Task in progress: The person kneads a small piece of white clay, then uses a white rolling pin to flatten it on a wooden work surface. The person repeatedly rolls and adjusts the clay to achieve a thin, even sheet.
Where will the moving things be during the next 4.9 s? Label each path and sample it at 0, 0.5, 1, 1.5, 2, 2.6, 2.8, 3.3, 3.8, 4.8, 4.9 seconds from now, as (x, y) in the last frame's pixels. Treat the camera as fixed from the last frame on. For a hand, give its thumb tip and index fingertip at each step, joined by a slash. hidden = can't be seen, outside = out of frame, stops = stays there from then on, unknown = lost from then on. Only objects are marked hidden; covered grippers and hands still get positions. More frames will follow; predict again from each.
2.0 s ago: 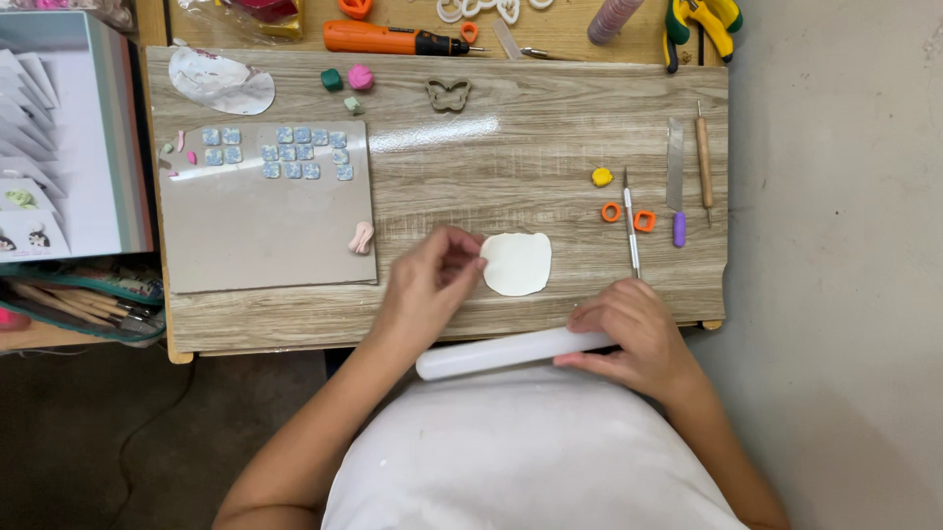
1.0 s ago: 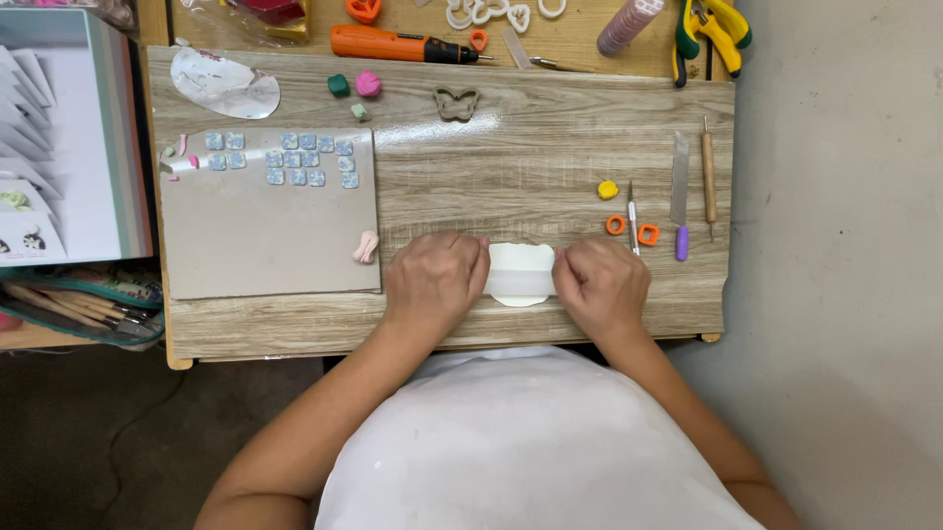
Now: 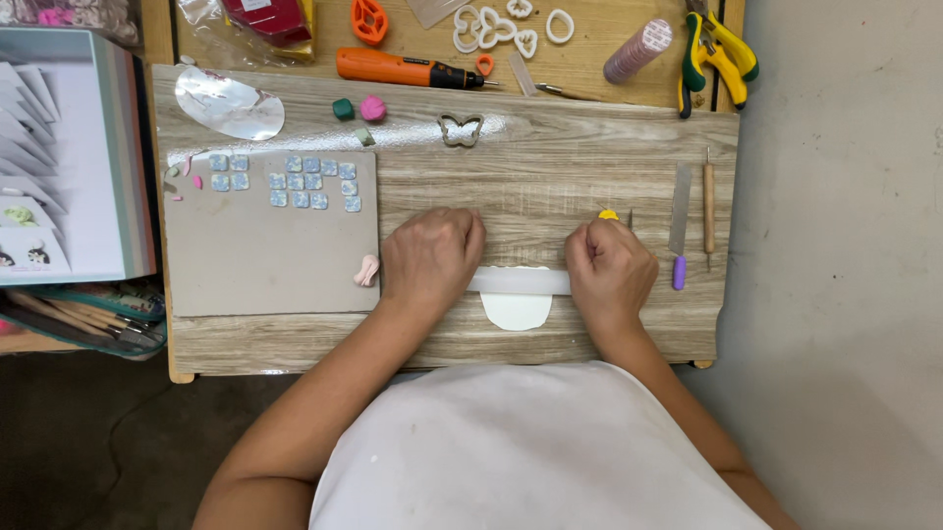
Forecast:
white rolling pin: (520, 281) (523, 286) (519, 297) (519, 314) (518, 325) (516, 334) (517, 339) (518, 356) (612, 289) stops
left hand: (475, 220)/(461, 245) (478, 234)/(465, 256) (484, 224)/(462, 247) (482, 270)/(461, 294) (482, 292)/(465, 311) (483, 310)/(465, 326) (487, 320)/(466, 333) (483, 354)/(458, 360) (527, 334)/(511, 317) (551, 329)/(540, 326) (546, 326)/(535, 322)
right hand: (587, 228)/(596, 266) (583, 235)/(595, 275) (576, 226)/(594, 262) (569, 276)/(585, 305) (572, 296)/(586, 336) (566, 311)/(582, 346) (564, 320)/(580, 354) (551, 358)/(556, 340) (616, 333)/(641, 321) (608, 330)/(629, 318) (611, 329)/(631, 317)

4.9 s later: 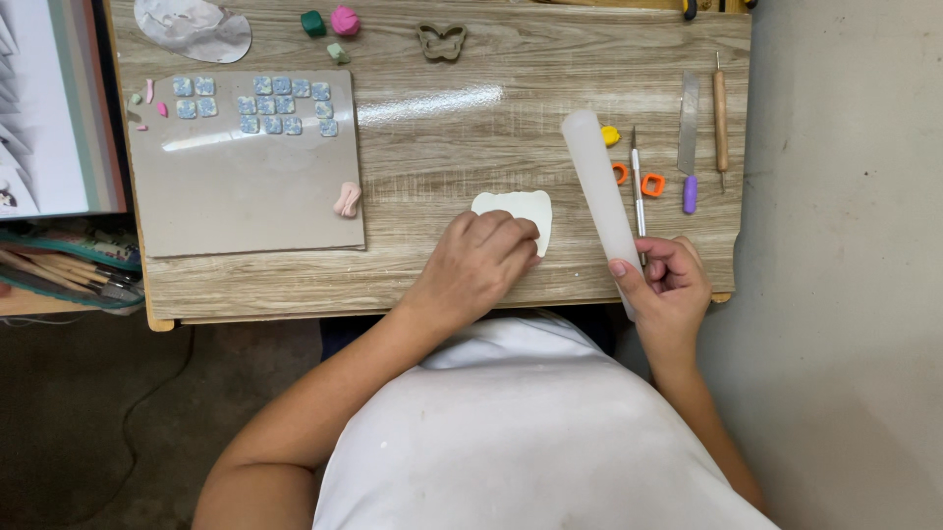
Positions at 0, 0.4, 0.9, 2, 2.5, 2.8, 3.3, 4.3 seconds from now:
white clay sheet: (517, 219) (521, 217) (504, 201) (491, 239) (502, 264) (495, 249) stops
white rolling pin: (609, 212) (610, 211) (611, 211) (596, 204) (609, 206) (602, 205) (575, 216) (551, 241)
left hand: (539, 251)/(527, 249) (534, 245)/(522, 244) (494, 221)/(485, 219) (465, 232)/(459, 217) (503, 229)/(516, 221) (485, 213)/(494, 204) (512, 282)/(524, 225) (471, 300)/(465, 278)
right hand: (611, 260)/(633, 246) (612, 259)/(634, 246) (613, 258)/(636, 245) (599, 253)/(624, 241) (612, 253)/(635, 241) (606, 251)/(636, 234) (589, 254)/(617, 232) (574, 270)/(592, 244)

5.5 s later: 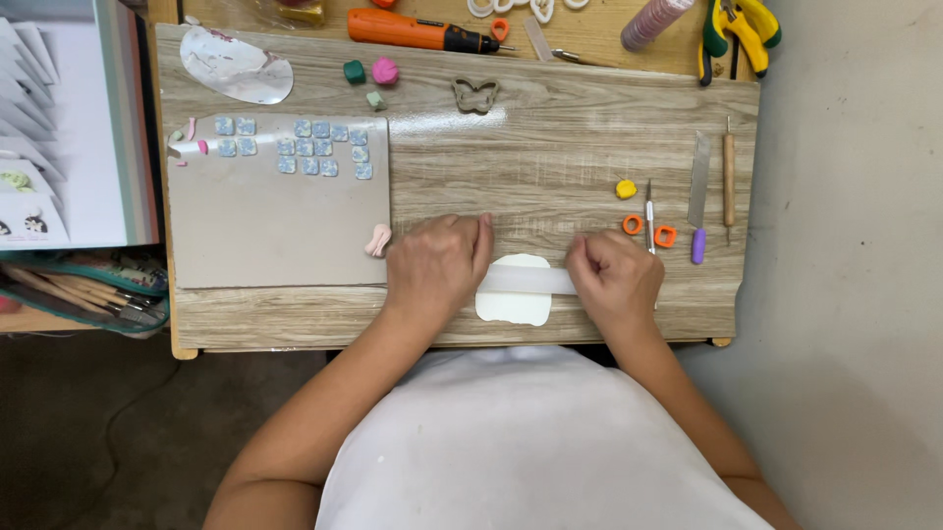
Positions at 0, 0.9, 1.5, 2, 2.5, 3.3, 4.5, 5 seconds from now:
white rolling pin: (528, 280) (528, 283) (523, 300) (522, 321) (521, 334) (527, 352) (529, 258) (530, 264)
left hand: (484, 224)/(466, 249) (491, 232)/(470, 248) (492, 239)/(473, 263) (495, 281)/(475, 301) (494, 299)/(475, 315) (507, 270)/(494, 270) (489, 209)/(471, 233) (492, 218)/(473, 238)
right hand: (578, 240)/(597, 279) (579, 245)/(602, 278) (565, 249)/(591, 282) (570, 291)/(589, 328) (568, 306)/(586, 343) (550, 348)/(561, 328) (573, 216)/(595, 256) (572, 214)/(589, 239)

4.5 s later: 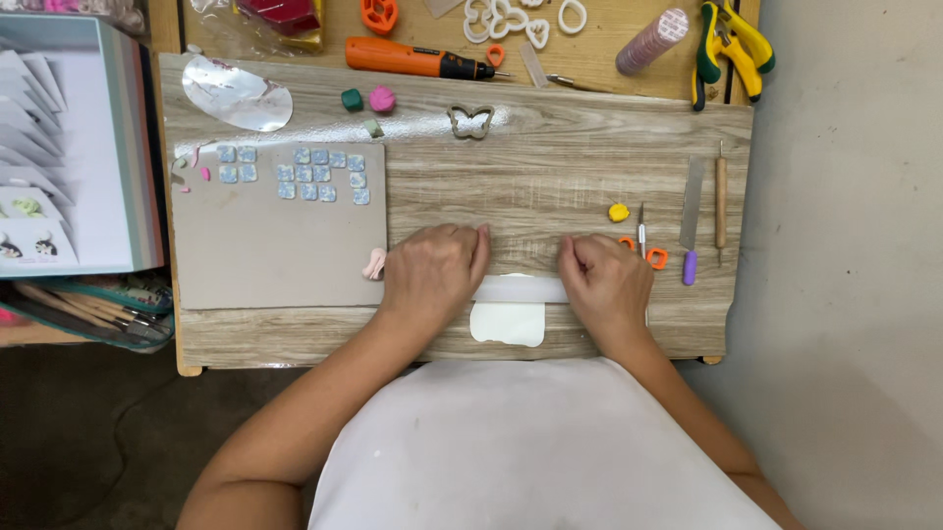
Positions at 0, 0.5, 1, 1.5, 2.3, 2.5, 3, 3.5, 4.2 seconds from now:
white clay sheet: (508, 312) (508, 312) (508, 312) (521, 318) (520, 326) (520, 335) (508, 370) (497, 330) (484, 320)
white rolling pin: (520, 290) (522, 295) (526, 360) (605, 305) (591, 283) (587, 278) (568, 312) stops
left hand: (484, 236)/(467, 257) (487, 245)/(469, 262) (494, 289)/(481, 285) (516, 290)/(513, 280) (526, 303)/(524, 297) (521, 316)/(521, 312) (503, 366)/(504, 359) (471, 297)/(478, 285) (464, 303)/(472, 288)
right hand: (566, 241)/(587, 280) (566, 239)/(582, 263) (546, 354)/(557, 329) (615, 332)/(646, 325) (592, 306)/(622, 306) (595, 301)/(623, 298) (549, 370)/(553, 323) (517, 330)/(519, 301) (515, 314)/(518, 289)

